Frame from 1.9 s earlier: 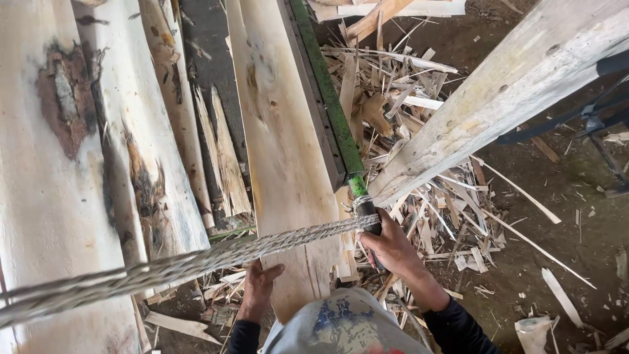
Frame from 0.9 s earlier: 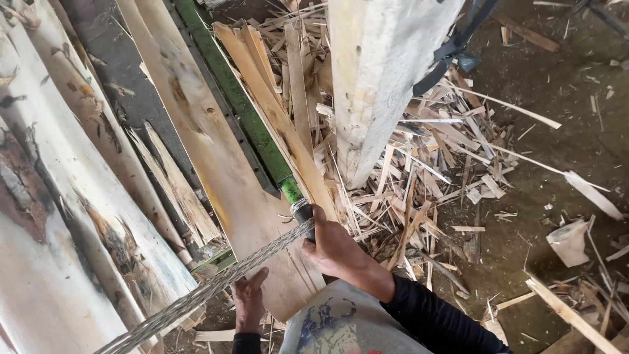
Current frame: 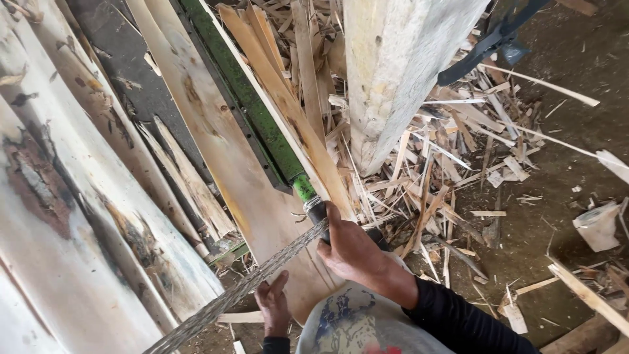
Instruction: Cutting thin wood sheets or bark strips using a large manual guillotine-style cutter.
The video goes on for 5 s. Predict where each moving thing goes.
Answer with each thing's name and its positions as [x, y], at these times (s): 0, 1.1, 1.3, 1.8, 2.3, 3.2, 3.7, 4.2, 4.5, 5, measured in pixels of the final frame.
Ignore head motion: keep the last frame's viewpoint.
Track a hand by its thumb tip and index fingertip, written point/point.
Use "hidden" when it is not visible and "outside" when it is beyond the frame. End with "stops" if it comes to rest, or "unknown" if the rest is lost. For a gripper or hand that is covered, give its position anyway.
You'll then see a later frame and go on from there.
green guillotine blade lever: [255, 113] [261, 124] [258, 121] [265, 115] [264, 121] [266, 118] [250, 111] [241, 112] stops
wood veneer sheet with dark knot: [234, 172] [243, 171] [240, 168] [245, 163] [233, 150] [246, 164] [253, 155] [256, 148] [242, 158] [242, 160]
left hand: [283, 273]/[283, 280] [284, 280]/[283, 273] [285, 277]/[285, 273] [279, 270]/[282, 262] [267, 242]/[259, 231] [271, 233]/[269, 227] [282, 237]/[280, 235] [290, 249]/[290, 241] [278, 243]/[280, 247] [275, 244]/[269, 248]
right hand: [322, 242]/[332, 203] [325, 242]/[332, 213] [324, 242]/[331, 215] [329, 237]/[339, 215] [327, 241]/[338, 221] [346, 228]/[350, 204] [336, 236]/[342, 211] [327, 236]/[337, 215] [325, 238]/[331, 223] [324, 234]/[332, 216]

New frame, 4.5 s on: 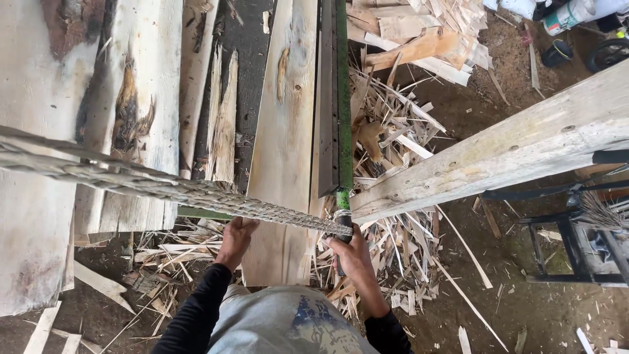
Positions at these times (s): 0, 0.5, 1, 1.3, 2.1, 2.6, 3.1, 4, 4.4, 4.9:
wood veneer sheet with dark knot: [285, 138] [283, 139] [284, 139] [289, 134] [283, 124] [286, 142] [293, 148] [298, 150] [303, 155] [299, 149]
left hand: [256, 222]/[253, 225] [254, 220]/[243, 220] [277, 221]/[260, 215] [312, 215]/[291, 188] [286, 184]/[287, 170] [258, 217]/[254, 194] [271, 225]/[267, 223] [284, 239]/[276, 225] [290, 238]/[290, 235] [289, 230]/[281, 210]

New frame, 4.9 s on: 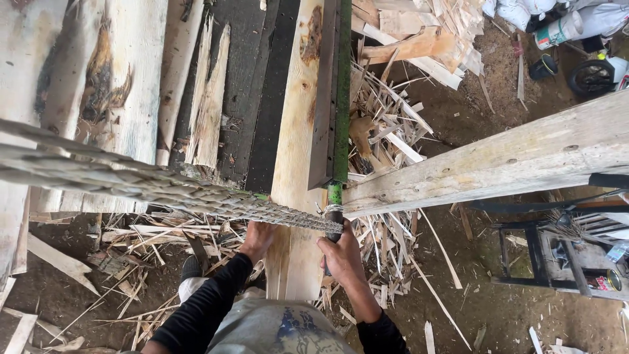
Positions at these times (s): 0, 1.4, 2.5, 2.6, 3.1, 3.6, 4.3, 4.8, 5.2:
green guillotine blade lever: [336, 103] [329, 122] [351, 120] [359, 125] [358, 114] stops
wood veneer sheet with dark knot: [297, 143] [298, 129] [285, 121] [276, 122] [268, 103] [277, 96] [286, 89] [246, 149] [262, 105]
wide curved veneer offcut: hidden hidden hidden hidden [315, 151] [313, 143] [379, 123] [251, 60] [198, 107]
left hand: [277, 224]/[271, 202] [287, 179]/[278, 157] [265, 177]/[257, 171] [247, 183]/[240, 178] [260, 172]/[247, 150] [267, 161]/[256, 142] [271, 165]/[259, 147] [263, 165]/[250, 147] [260, 154]/[240, 143]
right hand: [319, 239]/[329, 227] [310, 238]/[321, 224] [326, 230]/[333, 220] [336, 230]/[337, 222] [297, 231]/[315, 221] [291, 220]/[298, 226] [369, 206]/[369, 209] [319, 103]/[315, 107] [332, 185]/[337, 179]

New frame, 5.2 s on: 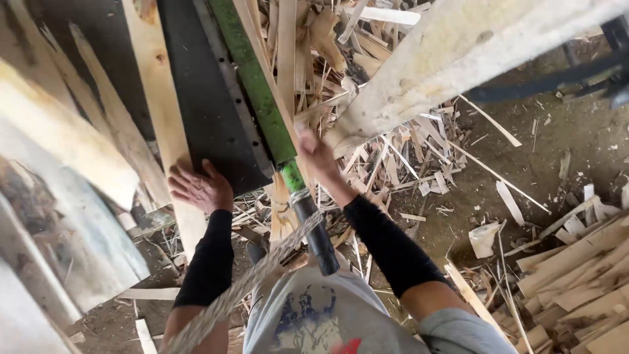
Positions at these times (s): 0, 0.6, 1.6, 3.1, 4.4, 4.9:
wood veneer sheet with dark knot: [167, 108] [178, 112] [179, 110] [180, 94] [172, 107] [172, 107]
bunch of veneer strips: [283, 59] [281, 94] [275, 98] [296, 58] [19, 118] [19, 118]
left hand: [207, 159]/[179, 161] [214, 151]/[189, 150] [216, 151]/[191, 149] [217, 147]/[191, 146] [246, 169]/[235, 154] [234, 144]/[209, 133]
right hand: [300, 142]/[303, 130] [290, 150]/[301, 143] [278, 140]/[292, 132] [303, 126]/[303, 123] outside [295, 165]/[297, 160]

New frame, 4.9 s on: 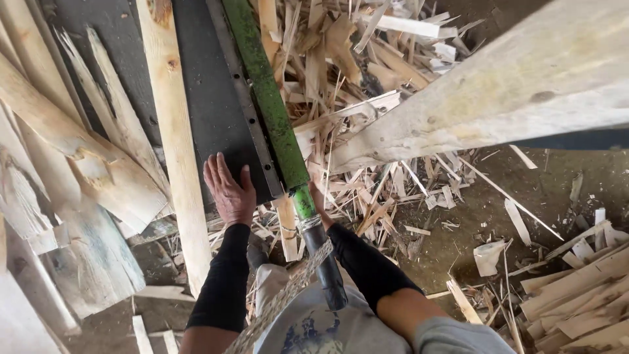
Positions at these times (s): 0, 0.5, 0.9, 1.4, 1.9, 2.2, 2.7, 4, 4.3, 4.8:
wood veneer sheet with dark knot: [177, 133] [177, 133] [177, 133] [177, 133] [111, 156] outside outside [79, 134] [11, 135] [72, 184]
narrow pale veneer strip with small knot: [270, 44] [277, 32] [292, 84] [331, 84] [277, 46] outside [136, 221] outside outside [64, 199]
left hand: [246, 166]/[219, 154] [252, 160]/[224, 146] [251, 157]/[221, 144] [243, 182]/[214, 166] [169, 247]/[130, 252] [50, 246]/[57, 201] [53, 258]/[70, 231] outside outside [56, 168]/[61, 148]
right hand: [305, 182]/[308, 177] [292, 178]/[290, 178] [311, 166]/[320, 171] [344, 166]/[349, 161] [261, 114]/[260, 61] [145, 174]/[121, 152] [236, 151]/[221, 119] [187, 245]/[185, 238] [220, 243]/[215, 238] [259, 298]/[255, 287]

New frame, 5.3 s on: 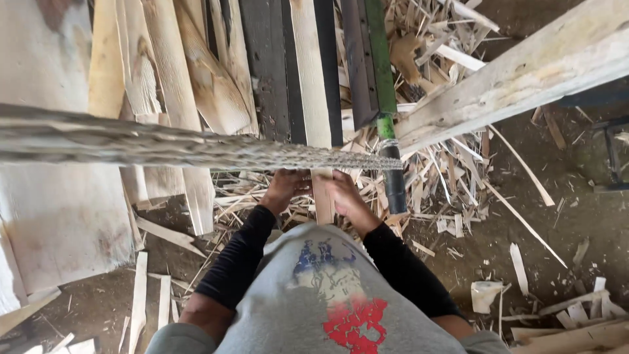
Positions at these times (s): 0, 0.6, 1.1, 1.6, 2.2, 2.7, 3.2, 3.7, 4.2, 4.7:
wood veneer sheet with dark knot: [179, 88] [179, 88] [179, 88] [179, 88] [179, 88] [114, 108] [78, 128] [114, 141] [124, 130] [180, 104]
narrow pale veneer strip with small knot: [313, 84] [310, 90] [305, 74] [235, 70] outside hidden hidden hidden hidden hidden
left hand: [301, 168]/[309, 169] [298, 164]/[307, 161] [307, 169]/[310, 167] [288, 174]/[282, 163] outside [191, 225]/[179, 213] [194, 235]/[196, 221] [195, 233]/[198, 223] [212, 225]/[211, 218] [215, 125]/[223, 119]
right hand: [319, 177]/[320, 175] [323, 200]/[321, 184] [320, 217]/[321, 194] [316, 214]/[312, 211] outside [186, 202]/[197, 173] [174, 213]/[185, 194] [194, 202]/[217, 175] [205, 201]/[217, 170] [278, 218]/[280, 187]

